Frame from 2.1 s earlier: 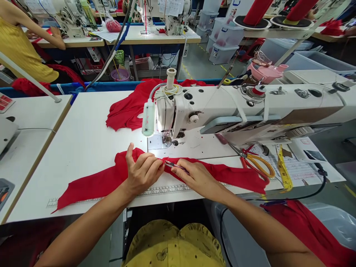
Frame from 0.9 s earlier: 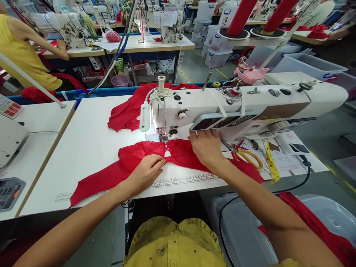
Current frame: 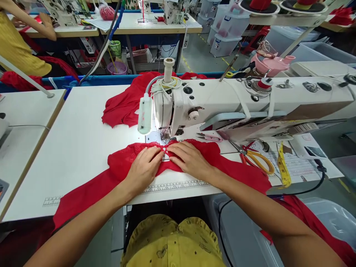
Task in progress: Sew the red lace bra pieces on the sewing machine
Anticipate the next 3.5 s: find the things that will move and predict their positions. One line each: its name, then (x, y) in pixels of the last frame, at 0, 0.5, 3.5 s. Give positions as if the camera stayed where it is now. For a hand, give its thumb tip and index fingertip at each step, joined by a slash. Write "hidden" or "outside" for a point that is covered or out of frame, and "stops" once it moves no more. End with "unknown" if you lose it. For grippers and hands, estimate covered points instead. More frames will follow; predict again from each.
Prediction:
left hand: (158, 160)/(165, 153) (159, 160)/(163, 149) outside
right hand: (171, 156)/(167, 150) (170, 159)/(168, 147) outside

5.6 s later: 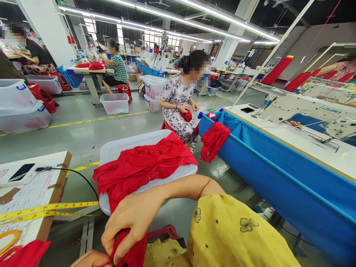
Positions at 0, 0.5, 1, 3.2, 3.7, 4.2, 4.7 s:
red lace bra piece: (131, 250) (131, 249) outside hidden hidden hidden hidden
red lace bra piece: (215, 139) (215, 139) hidden (217, 136) (217, 135) (214, 128) outside
right hand: (112, 264)/(117, 258) outside/(118, 264) (103, 254)/(103, 252) (206, 133)/(209, 133) (217, 133)/(219, 134) (185, 136)/(180, 138) outside

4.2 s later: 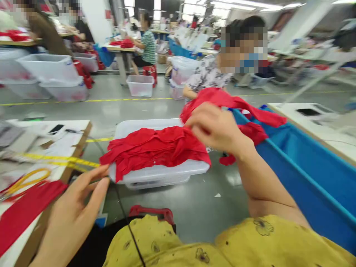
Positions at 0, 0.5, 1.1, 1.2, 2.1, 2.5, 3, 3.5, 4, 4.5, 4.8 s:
red lace bra piece: (222, 102) outside outside outside outside outside outside outside outside outside outside
left hand: (110, 182)/(105, 170) outside/(17, 203) outside outside outside outside/(13, 255) outside outside outside outside outside
right hand: (195, 124)/(189, 125) outside outside/(24, 226) outside/(19, 228) outside/(21, 247) outside/(28, 248) outside/(29, 263) outside outside (27, 253)/(36, 250) outside

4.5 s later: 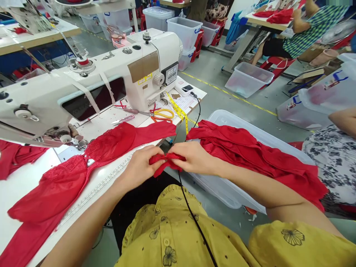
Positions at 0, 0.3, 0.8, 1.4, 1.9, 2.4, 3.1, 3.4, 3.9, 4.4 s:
red lace bra piece: (167, 161) (168, 167) (169, 171) (171, 172) (163, 167) (160, 165) (108, 230) (80, 178) (83, 172) (86, 172)
left hand: (164, 159)/(163, 159) (160, 174)/(163, 178) (165, 183)/(167, 186) (167, 182)/(167, 189) (165, 169)/(162, 166) (159, 162)/(158, 163) unknown
right hand: (172, 157)/(172, 159) (180, 170)/(179, 172) (179, 173)/(176, 173) (179, 172)/(180, 176) (170, 167)/(171, 167) (163, 163)/(166, 164) (136, 186)/(152, 169) (96, 151)/(95, 142) (96, 177)/(84, 166) (96, 177)/(86, 166)

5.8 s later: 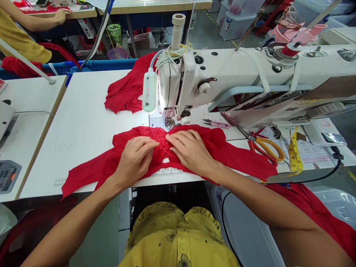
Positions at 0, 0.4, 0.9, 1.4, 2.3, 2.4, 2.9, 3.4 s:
left hand: (152, 151)/(161, 146) (168, 153)/(164, 149) (159, 147)/(157, 145) (157, 157)/(164, 148) (156, 157)/(165, 150) (156, 157)/(165, 150) (156, 157)/(165, 149) (158, 172)/(158, 167)
right hand: (174, 147)/(167, 142) (174, 142)/(170, 143) (175, 144)/(166, 139) (168, 154)/(168, 140) (169, 153)/(168, 138) (169, 153)/(168, 138) (174, 165)/(173, 156) (181, 167)/(179, 167)

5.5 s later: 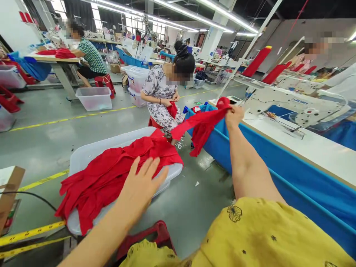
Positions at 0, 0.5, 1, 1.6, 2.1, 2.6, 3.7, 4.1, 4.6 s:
red lace bra piece: (209, 119) (197, 134) hidden hidden hidden hidden hidden hidden hidden
left hand: (144, 176)/(162, 163) outside/(84, 257) unknown
right hand: (229, 108)/(226, 107) (203, 123)/(206, 120) unknown

